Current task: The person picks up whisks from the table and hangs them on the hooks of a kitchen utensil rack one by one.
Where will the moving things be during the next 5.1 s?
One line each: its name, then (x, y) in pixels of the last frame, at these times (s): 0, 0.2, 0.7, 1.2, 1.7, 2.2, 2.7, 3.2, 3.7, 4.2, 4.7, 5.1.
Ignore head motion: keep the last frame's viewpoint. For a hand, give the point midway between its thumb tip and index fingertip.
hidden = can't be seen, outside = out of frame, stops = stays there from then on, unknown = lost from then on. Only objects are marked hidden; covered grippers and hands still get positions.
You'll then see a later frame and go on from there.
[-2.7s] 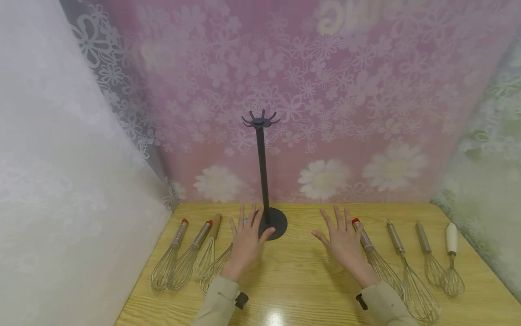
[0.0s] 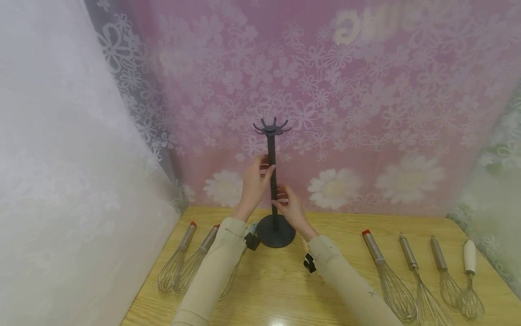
black utensil rack with hooks: (274, 185) (274, 185) (275, 186) (277, 187) (279, 188) (281, 189) (284, 191) (287, 193) (291, 194) (294, 195) (297, 197) (300, 198)
left hand: (278, 162) (279, 162) (280, 162) (282, 163) (284, 165) (287, 166) (291, 168) (293, 169) (297, 170) (301, 172) (305, 173) (308, 174)
right hand: (279, 193) (279, 193) (279, 193) (281, 194) (284, 196) (285, 197) (290, 199) (291, 200) (294, 202) (298, 204) (301, 206) (304, 207)

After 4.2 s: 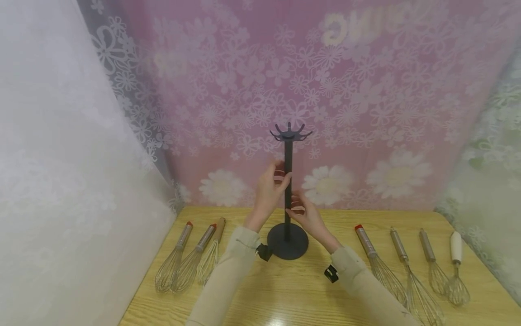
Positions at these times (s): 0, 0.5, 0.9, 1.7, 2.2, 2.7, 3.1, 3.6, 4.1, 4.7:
black utensil rack with hooks: (288, 192) (291, 193) (294, 195) (298, 197) (300, 198) (303, 200) (304, 202) (305, 203) stops
left hand: (294, 169) (298, 170) (301, 171) (306, 173) (308, 174) (310, 177) (312, 178) (313, 179) stops
right hand: (292, 201) (295, 202) (297, 204) (301, 206) (303, 208) (306, 211) (306, 212) (307, 213) stops

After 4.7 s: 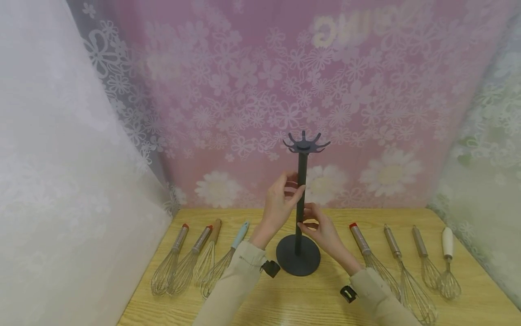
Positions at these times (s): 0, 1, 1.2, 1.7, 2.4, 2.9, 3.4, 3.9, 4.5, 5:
right hand: (303, 215) (304, 218) (304, 218) (309, 215) (331, 197) (340, 183) (344, 169) (340, 156) (327, 149) (316, 149)

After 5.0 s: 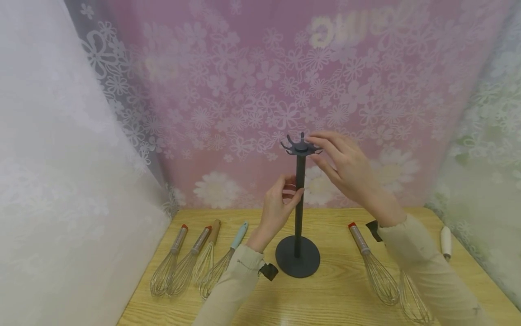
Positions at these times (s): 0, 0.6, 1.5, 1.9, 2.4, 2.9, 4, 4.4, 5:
left hand: (307, 184) (306, 184) (307, 184) (298, 181) (279, 188) (263, 198) (251, 217) (250, 222) (246, 229)

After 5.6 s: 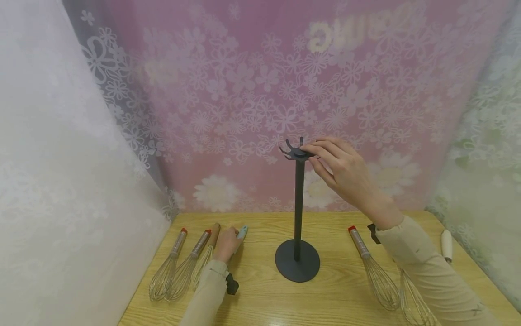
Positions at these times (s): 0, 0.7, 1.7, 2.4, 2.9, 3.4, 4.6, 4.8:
whisk with mint-blue handle: (230, 254) (232, 253) (236, 246) (245, 241) (249, 238) (254, 235) (263, 220) (264, 219)
left hand: (246, 236) (250, 232) (255, 226) (259, 217) (258, 211) (260, 208) (267, 198) (268, 196)

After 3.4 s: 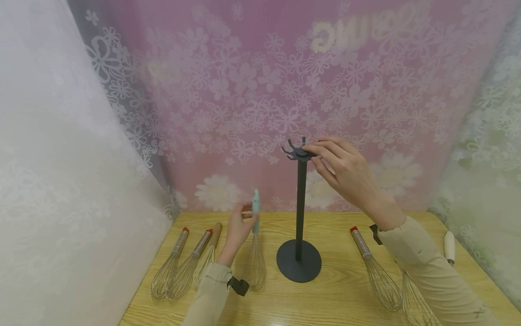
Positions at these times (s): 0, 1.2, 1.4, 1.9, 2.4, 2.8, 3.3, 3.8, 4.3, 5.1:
whisk with mint-blue handle: (256, 235) (265, 219) (265, 219) (268, 214) (270, 207) (271, 202) (270, 194) (267, 189) stops
left hand: (262, 208) (269, 198) (270, 196) (272, 192) (274, 184) (275, 179) (276, 170) (277, 165) (277, 164) (282, 164)

